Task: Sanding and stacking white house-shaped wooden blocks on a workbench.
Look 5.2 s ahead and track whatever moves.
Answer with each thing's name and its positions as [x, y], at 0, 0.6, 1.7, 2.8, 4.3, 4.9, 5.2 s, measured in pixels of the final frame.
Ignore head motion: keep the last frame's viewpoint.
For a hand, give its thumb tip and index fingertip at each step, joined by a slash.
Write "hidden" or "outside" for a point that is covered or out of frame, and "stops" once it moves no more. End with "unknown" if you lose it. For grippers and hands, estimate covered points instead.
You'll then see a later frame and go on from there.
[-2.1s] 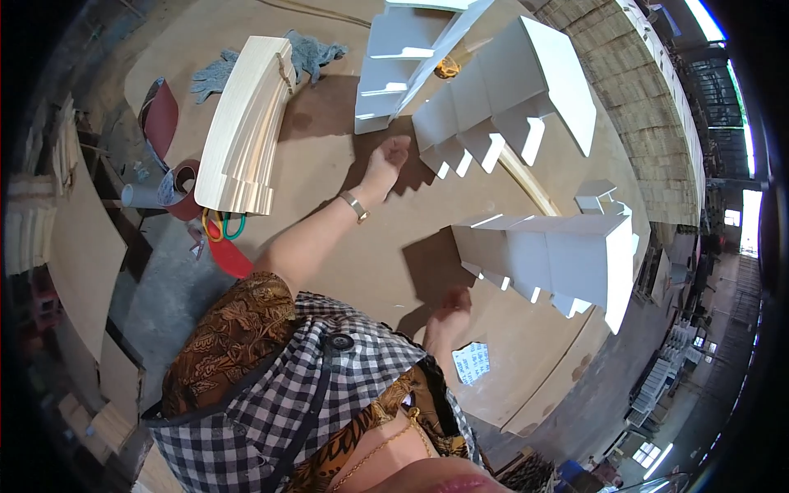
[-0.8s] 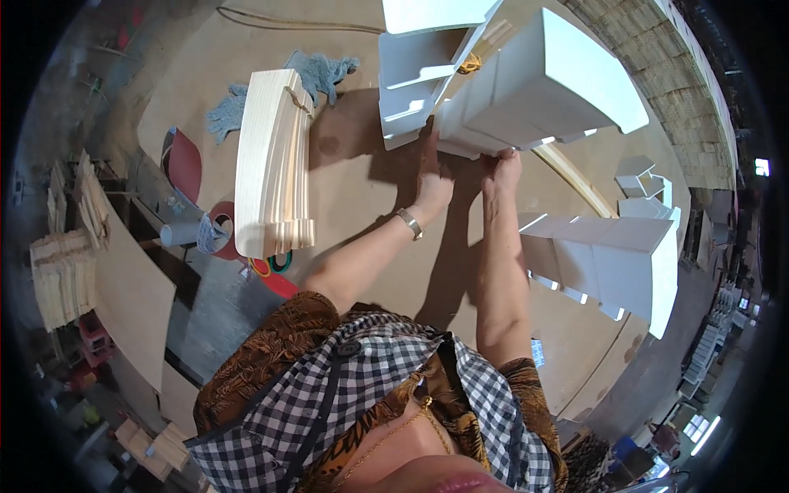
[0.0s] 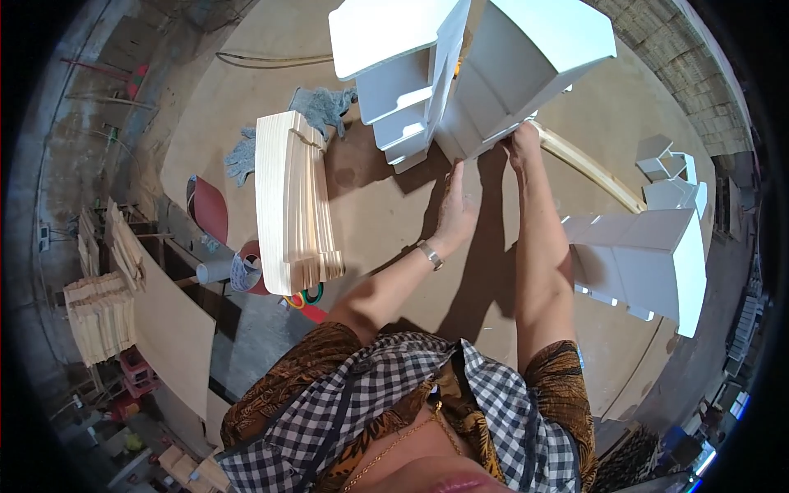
stack of white house-shaped wooden blocks: [398, 81] [398, 81] [392, 92] [397, 95] [414, 87] stops
stack of white house-shaped wooden blocks: [503, 76] [505, 81] [490, 95] [490, 91] [494, 83] stops
left hand: [464, 199]/[455, 162] [350, 104]/[358, 96] [381, 128]/[387, 118] [393, 131]/[392, 116] [398, 91]/[399, 76] [393, 86]/[403, 76] [390, 87]/[405, 81]
right hand: [509, 120]/[502, 116] [509, 115]/[502, 113] [492, 105]/[484, 108] [502, 109]/[498, 104] [536, 82]/[506, 66] [530, 73]/[518, 64] [521, 73]/[516, 72]

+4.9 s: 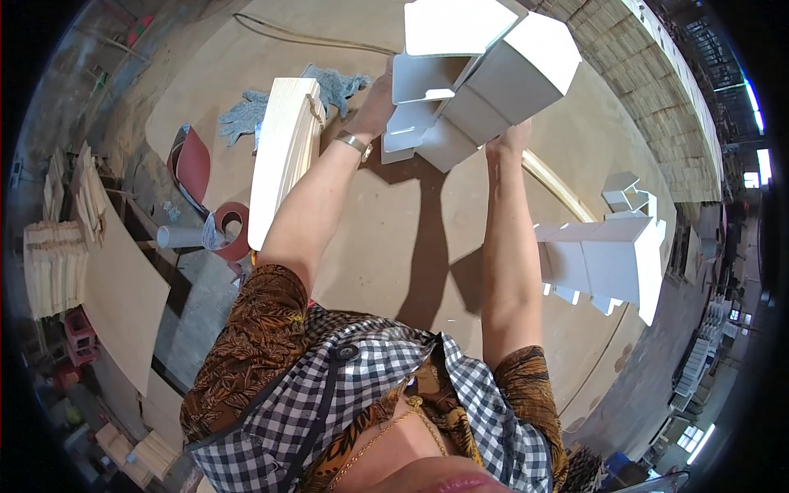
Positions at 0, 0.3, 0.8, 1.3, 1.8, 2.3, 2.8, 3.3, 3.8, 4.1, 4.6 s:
stack of white house-shaped wooden blocks: [427, 84] [428, 85] [425, 85] [427, 86] [425, 85] [416, 83] [415, 89] stops
left hand: [407, 79]/[414, 73] [405, 78]/[415, 77] [410, 83]/[408, 70] [398, 64]/[417, 76] [410, 81]/[412, 72] [365, 76]/[382, 78] [404, 116]/[402, 110] [406, 132]/[404, 116] [395, 127]/[396, 120] [397, 123]/[398, 113] [398, 123]/[395, 108]
right hand: [528, 94]/[517, 85] [518, 93]/[513, 92] [507, 93]/[502, 94] [508, 96]/[500, 95] [509, 96]/[497, 85] [509, 135]/[491, 125] [485, 134]/[466, 132] [486, 129]/[472, 123] [477, 125]/[466, 123] stops

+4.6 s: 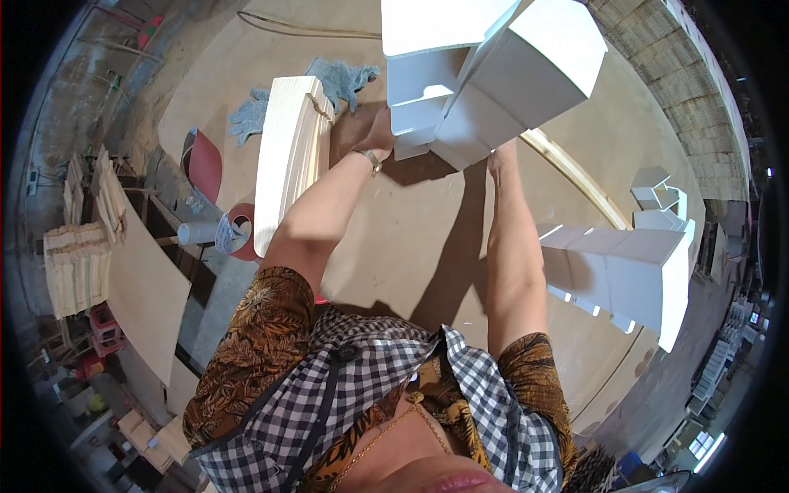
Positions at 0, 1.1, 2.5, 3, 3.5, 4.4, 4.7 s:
stack of white house-shaped wooden blocks: [425, 81] [425, 76] [428, 100] stops
stack of white house-shaped wooden blocks: [502, 91] [493, 89] [496, 117] stops
stack of white house-shaped wooden blocks: [614, 274] [614, 274] [614, 274] [615, 272] [600, 255] [562, 147] [566, 145]
left hand: [412, 114]/[409, 99] [411, 27]/[442, 28] [493, 221]/[498, 215] [473, 224]/[477, 223] [415, 206]/[422, 200] [368, 186]/[375, 180] [368, 159]/[376, 151]
right hand: [500, 116]/[487, 113] [543, 87]/[538, 65] [557, 301]/[554, 292] [563, 271]/[556, 268] [534, 258]/[535, 242] [490, 171]/[498, 161] [489, 173]/[495, 161]

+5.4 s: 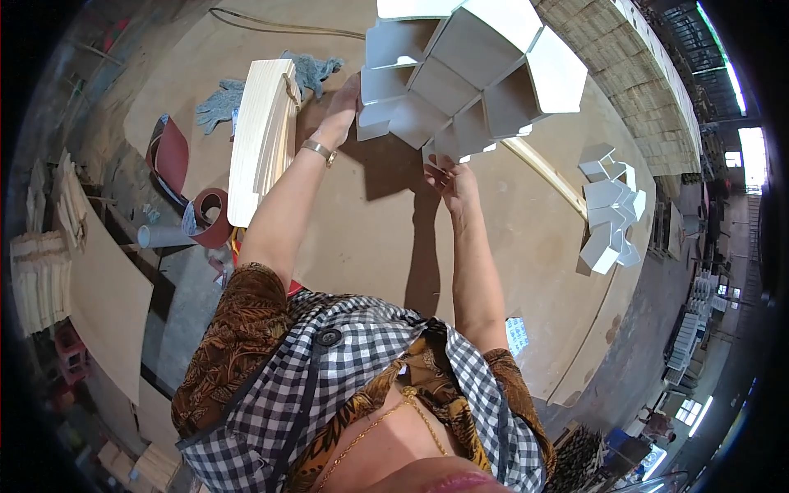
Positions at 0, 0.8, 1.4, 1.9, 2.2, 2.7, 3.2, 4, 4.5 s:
stack of white house-shaped wooden blocks: [452, 71] [452, 71] [452, 71] [452, 71] [452, 71] [452, 71] [457, 76] [456, 83] [472, 94]
stack of white house-shaped wooden blocks: [505, 107] [512, 111] [512, 117] [510, 117] [506, 120] [503, 116] [499, 119] [504, 135] [520, 143]
left hand: [356, 77]/[370, 73] [371, 85]/[374, 79] [378, 89]/[375, 83] [379, 91]/[376, 83] [364, 74]/[377, 73] [364, 16]/[393, 20] [389, 31]/[401, 17] [374, 81]/[382, 87] [382, 83]/[390, 88]
right hand: [445, 159]/[441, 154] [458, 159]/[462, 159] [454, 156]/[443, 152] [450, 155]/[438, 153] [449, 170]/[443, 169] [539, 134]/[548, 117] [531, 133]/[528, 108] [476, 153]/[468, 148] [490, 160]/[481, 153]

